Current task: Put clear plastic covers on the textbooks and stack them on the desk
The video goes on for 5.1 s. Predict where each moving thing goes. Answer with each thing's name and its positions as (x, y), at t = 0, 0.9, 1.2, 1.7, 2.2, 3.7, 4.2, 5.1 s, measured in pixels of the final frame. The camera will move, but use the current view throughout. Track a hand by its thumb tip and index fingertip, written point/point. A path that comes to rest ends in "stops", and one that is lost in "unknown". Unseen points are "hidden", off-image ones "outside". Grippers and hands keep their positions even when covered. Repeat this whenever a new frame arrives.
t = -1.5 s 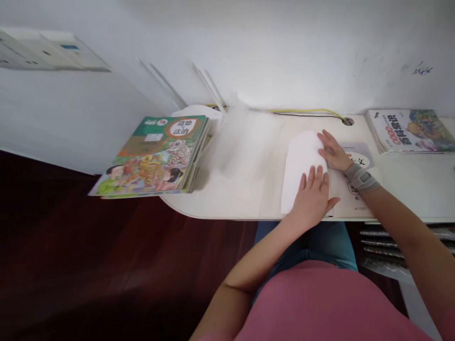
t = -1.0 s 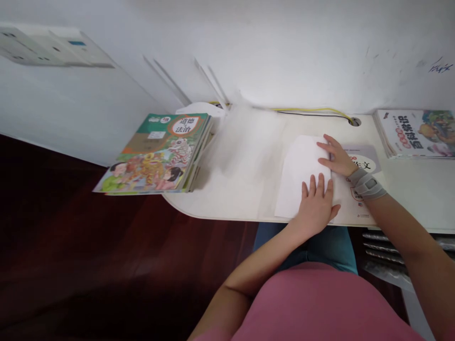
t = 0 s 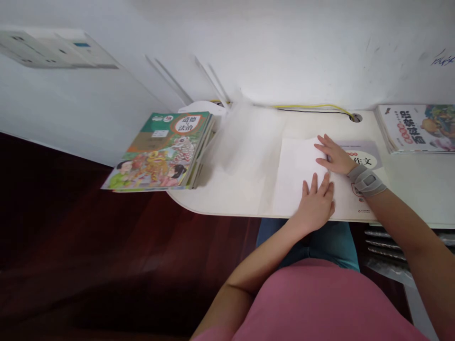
left hand: (332, 203)/(332, 185) (330, 200)/(330, 182) (328, 200)/(328, 181) (269, 186)/(269, 169) (257, 192)/(262, 185) (268, 203)/(268, 206) (261, 202)/(263, 201) (262, 206)/(262, 211)
right hand: (316, 160)/(312, 145) (314, 162)/(314, 141) (315, 164)/(315, 141) (312, 166)/(314, 146) (312, 220)/(308, 191) stops

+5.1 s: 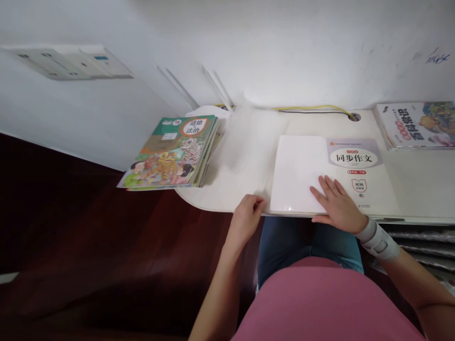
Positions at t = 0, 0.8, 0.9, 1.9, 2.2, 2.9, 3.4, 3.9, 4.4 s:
yellow and blue composition textbook: (331, 175) (351, 174) (348, 174) (335, 176) (324, 173) (322, 169) stops
clear plastic book cover: (324, 175) (351, 174) (348, 174) (336, 173) (325, 169) (322, 167) stops
left hand: (264, 202)/(264, 207) (330, 186)/(323, 161) (328, 185)/(321, 163) (313, 137)/(313, 136) (292, 138)/(292, 133) (330, 154)/(321, 141) (313, 151)/(309, 139) (310, 152)/(302, 141) (295, 146)/(288, 146)
right hand: (312, 216)/(311, 187) (370, 189)/(366, 180) (378, 183)/(382, 171) (376, 156)/(372, 147) (354, 142)/(348, 135) (333, 141)/(331, 130) (327, 154)/(332, 142) (334, 150)/(332, 141) (336, 148)/(334, 145)

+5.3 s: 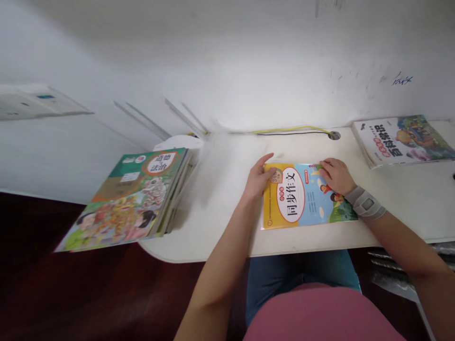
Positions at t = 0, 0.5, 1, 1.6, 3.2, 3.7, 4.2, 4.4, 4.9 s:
yellow and blue composition textbook: (307, 194) (307, 195) (307, 193) (308, 195) hidden hidden (398, 142) stops
clear plastic book cover: (224, 170) (224, 170) (224, 170) (224, 170) (224, 170) (224, 170) (224, 170) (224, 170) (225, 184)
left hand: (277, 169)/(272, 155) (275, 170)/(271, 170) (274, 167)/(266, 176) (275, 169)/(272, 169) unknown
right hand: (321, 169)/(318, 165) (333, 166)/(331, 167) (337, 155)/(346, 169) (336, 162)/(338, 161) unknown

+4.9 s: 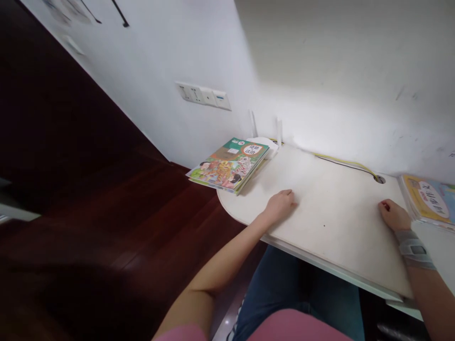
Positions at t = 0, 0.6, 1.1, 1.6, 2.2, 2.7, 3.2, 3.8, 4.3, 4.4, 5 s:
clear plastic book cover: (284, 180) (290, 181) (299, 185) (335, 211) stops
green illustrated textbook: (230, 162) (230, 162) (230, 162) (230, 162) (230, 162) (228, 163) (224, 143) (322, 198) (325, 217) (328, 219) (324, 213)
left hand: (294, 203)/(293, 200) (290, 201)/(290, 203) (304, 198)/(307, 202) (288, 205)/(289, 196) (283, 206)/(283, 196) (248, 174)/(242, 167) (225, 143)/(223, 150) (316, 188)/(315, 181) (310, 210)/(308, 198) (306, 212)/(303, 198) (291, 208)/(289, 197)
right hand: (379, 204)/(379, 206) (317, 235)/(313, 229) (313, 231)/(324, 209) (414, 258)/(408, 245) (394, 278)/(397, 262) unknown

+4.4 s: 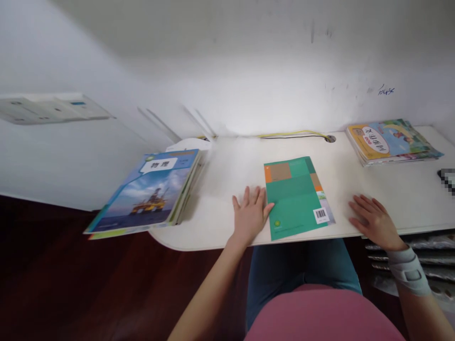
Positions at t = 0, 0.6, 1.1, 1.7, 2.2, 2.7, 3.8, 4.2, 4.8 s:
green illustrated textbook: (297, 196) (288, 195) (282, 191) (285, 191) (300, 191) (297, 189) (300, 189) stops
left hand: (269, 203)/(263, 190) (252, 206)/(247, 194) (252, 207)/(248, 194) (252, 208)/(246, 196) (338, 204)/(337, 176) (326, 213)/(336, 207) (331, 217)/(340, 213) (329, 221)/(339, 221) (333, 207)/(330, 184)
right hand: (353, 218)/(350, 204) (300, 229)/(300, 207) (286, 226)/(287, 211) (299, 220)/(294, 223) (326, 219)/(323, 214) (345, 205)/(347, 192) (353, 202)/(349, 192) (343, 206)/(343, 193) (341, 207)/(340, 196)

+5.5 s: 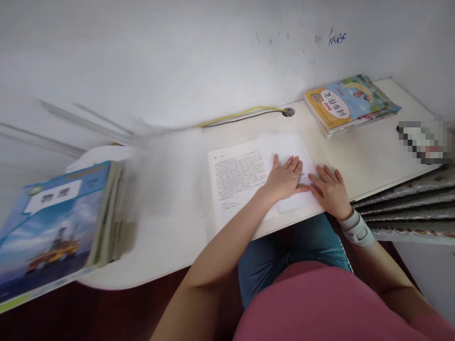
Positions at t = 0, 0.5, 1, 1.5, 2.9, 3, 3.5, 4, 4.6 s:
left hand: (309, 187)/(303, 164) (296, 186)/(285, 167) (303, 187)/(292, 163) (257, 178)/(239, 158) (229, 185)/(212, 175) (228, 186)/(212, 175) (230, 185)/(215, 175) stops
right hand: (311, 187)/(308, 177) (333, 177)/(329, 167) (331, 178)/(327, 168) (333, 178)/(329, 168) (287, 218)/(281, 189) (292, 208)/(282, 190) (293, 200)/(286, 187) (299, 197)/(294, 181) (281, 196)/(276, 182)

